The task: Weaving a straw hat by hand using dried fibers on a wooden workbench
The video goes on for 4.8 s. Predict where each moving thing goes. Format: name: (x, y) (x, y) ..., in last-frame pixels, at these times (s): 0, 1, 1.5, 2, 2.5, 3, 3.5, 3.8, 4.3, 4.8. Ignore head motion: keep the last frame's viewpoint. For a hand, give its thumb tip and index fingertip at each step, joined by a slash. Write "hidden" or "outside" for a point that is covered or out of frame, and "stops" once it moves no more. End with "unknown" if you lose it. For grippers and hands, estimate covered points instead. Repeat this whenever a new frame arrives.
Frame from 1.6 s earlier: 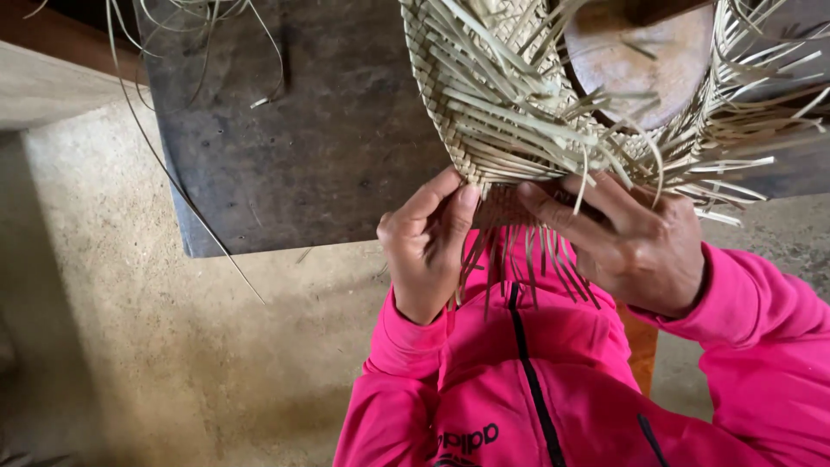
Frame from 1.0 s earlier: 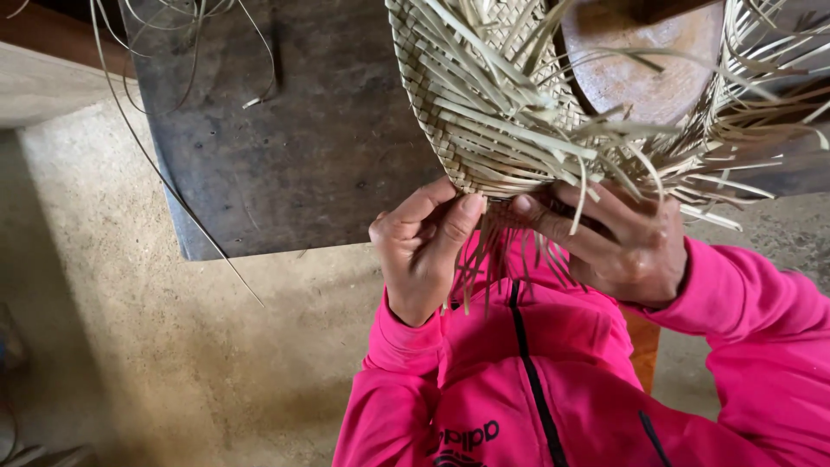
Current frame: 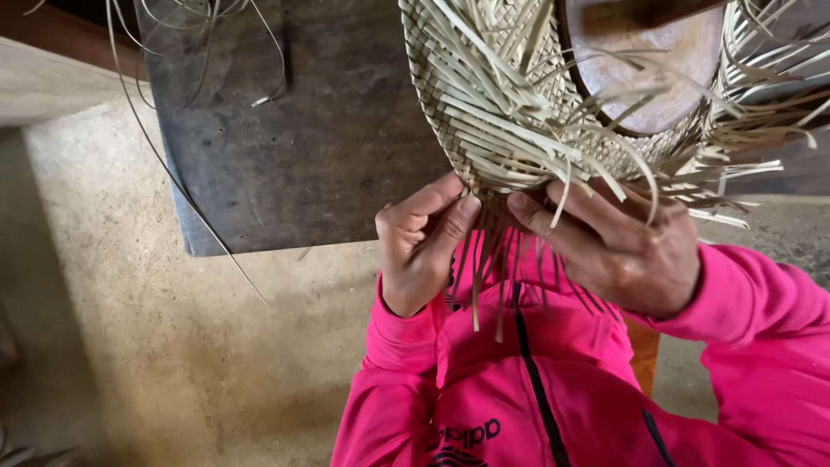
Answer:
left hand: (475, 201)/(475, 180) (476, 203)/(487, 196) (453, 241)/(455, 232) (428, 265)/(407, 273) (441, 192)/(451, 194) (432, 193)/(449, 194) (471, 191)/(442, 212) (465, 205)/(460, 200) (486, 248)/(380, 176) (465, 203)/(368, 168)
right hand: (558, 216)/(517, 207) (524, 217)/(506, 208) (543, 213)/(502, 208) (546, 207)/(498, 205) (529, 211)/(499, 207) (531, 214)/(500, 208) (516, 215)/(496, 207) (561, 211)/(506, 195) (580, 221)/(504, 198) (652, 216)/(567, 207)

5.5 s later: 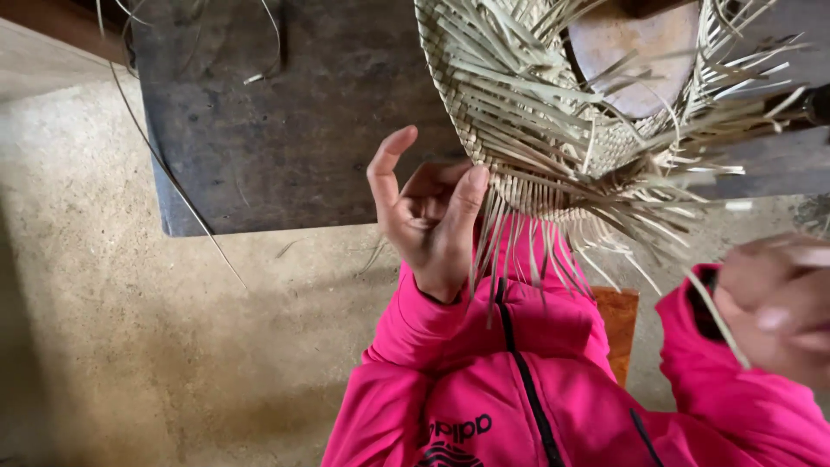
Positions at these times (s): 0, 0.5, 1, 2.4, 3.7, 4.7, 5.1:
partly woven straw hat: (558, 93) (551, 85) (555, 81) (547, 80) (555, 80) stops
left hand: (481, 170)/(418, 134) (485, 172)/(449, 127) (500, 174)/(479, 138) (471, 176)/(462, 147) (430, 237)/(446, 240) (464, 167)/(471, 171) (460, 197)/(470, 188)
right hand: (747, 289)/(790, 316) (568, 184)/(523, 178) (563, 172)/(538, 180) (539, 174)/(508, 173) (535, 199)/(521, 184) (526, 191)/(518, 184) (528, 190)/(516, 180)

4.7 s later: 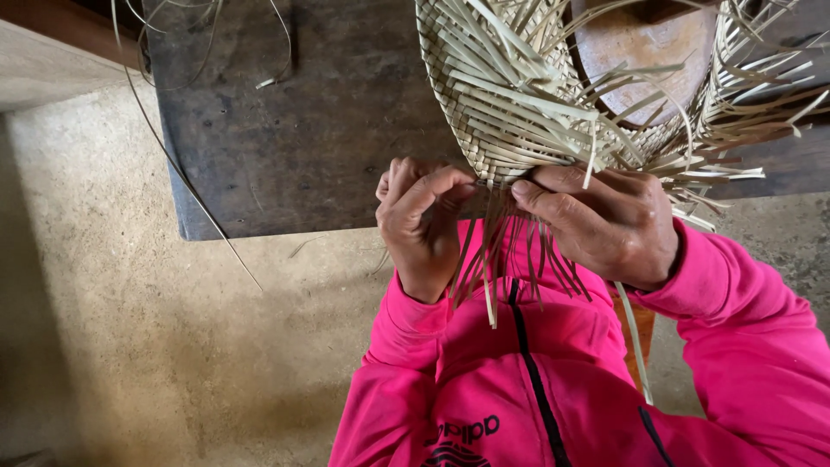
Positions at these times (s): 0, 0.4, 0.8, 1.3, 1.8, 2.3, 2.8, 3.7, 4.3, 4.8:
left hand: (466, 176)/(472, 181) (462, 205)/(472, 198) (471, 184)/(475, 185) (477, 180)/(475, 192) (486, 186)/(476, 190) (491, 187)/(479, 181) (486, 206)/(401, 157) (490, 184)/(382, 146) (480, 182)/(363, 147) (479, 184)/(398, 149)
right hand: (528, 199)/(520, 193) (531, 199)/(518, 189) (532, 200)/(524, 193) (534, 204)/(522, 194) (534, 207)/(524, 192) (554, 200)/(518, 181) (565, 207)/(517, 184) (562, 199)/(524, 189) (607, 203)/(552, 178) (667, 254)/(635, 244)

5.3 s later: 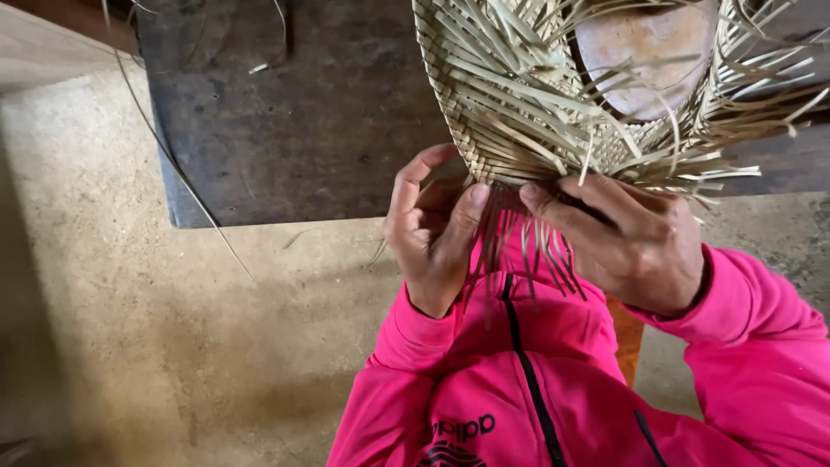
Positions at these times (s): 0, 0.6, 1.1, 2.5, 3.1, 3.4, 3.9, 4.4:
left hand: (479, 187)/(451, 151) (487, 186)/(458, 145) (486, 197)/(470, 165) (460, 214)/(463, 186) (441, 237)/(448, 233) (453, 185)/(457, 190) (459, 182)/(461, 190) (465, 180)/(454, 177)
right hand: (570, 200)/(526, 195) (548, 198)/(523, 200) (546, 201)/(521, 196) (512, 199)/(505, 201) (523, 201)/(499, 200) (521, 202)/(505, 204) stops

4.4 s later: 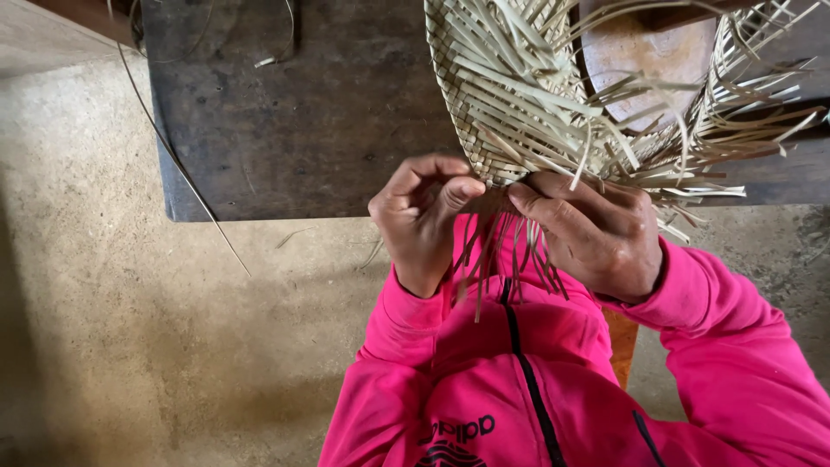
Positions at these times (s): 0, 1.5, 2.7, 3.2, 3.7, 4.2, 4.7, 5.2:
partly woven straw hat: (567, 93) (567, 95) (558, 110) stops
left hand: (479, 174)/(467, 171) (496, 192)/(407, 148) (480, 188)/(440, 160) (476, 193)/(450, 160) (499, 192)/(474, 151) (487, 195)/(463, 152) (486, 199)/(467, 161) (466, 216)/(482, 219)
right hand: (539, 199)/(519, 203) (547, 213)/(520, 195) (702, 307)/(683, 303) (559, 210)/(532, 205) (551, 204)/(529, 203) (568, 216)/(523, 206) (539, 207)/(508, 207) (533, 218)/(513, 209)

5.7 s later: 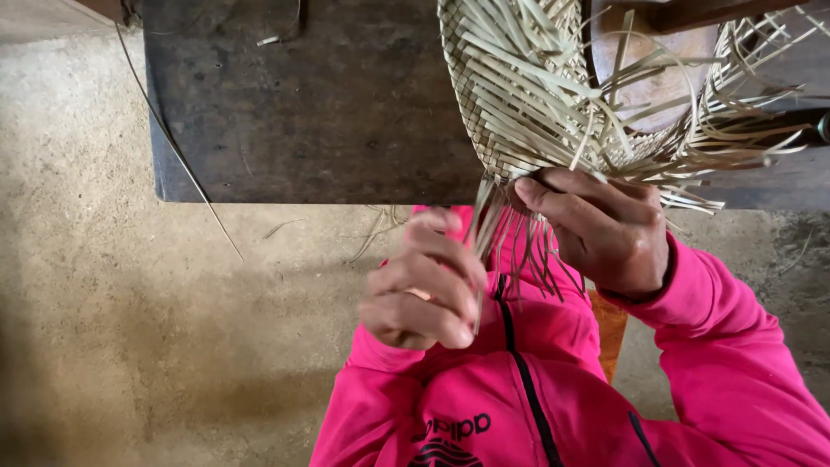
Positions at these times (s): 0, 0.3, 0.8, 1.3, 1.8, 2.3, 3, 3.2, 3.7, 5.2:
partly woven straw hat: (577, 93) (578, 96) (579, 97) (578, 98) (577, 95) (576, 93) (574, 97) (569, 98) (578, 96) (561, 101)
left hand: (454, 279)/(494, 286) (471, 198)/(484, 191) (482, 193)/(482, 189) (484, 178)/(486, 181) (489, 168)/(480, 182) (471, 173)/(468, 171) (485, 176)/(388, 136) (483, 177)/(389, 139) (492, 190)/(473, 150) (480, 188)/(473, 156)
right hand: (546, 196)/(523, 196) (546, 198)/(522, 196) (544, 196)/(524, 198) (540, 195)/(519, 197) (537, 191)/(515, 196) (569, 205)/(518, 189) (623, 218)/(557, 192) (665, 234)/(595, 213) (575, 209)/(546, 198) (534, 205)/(520, 197)

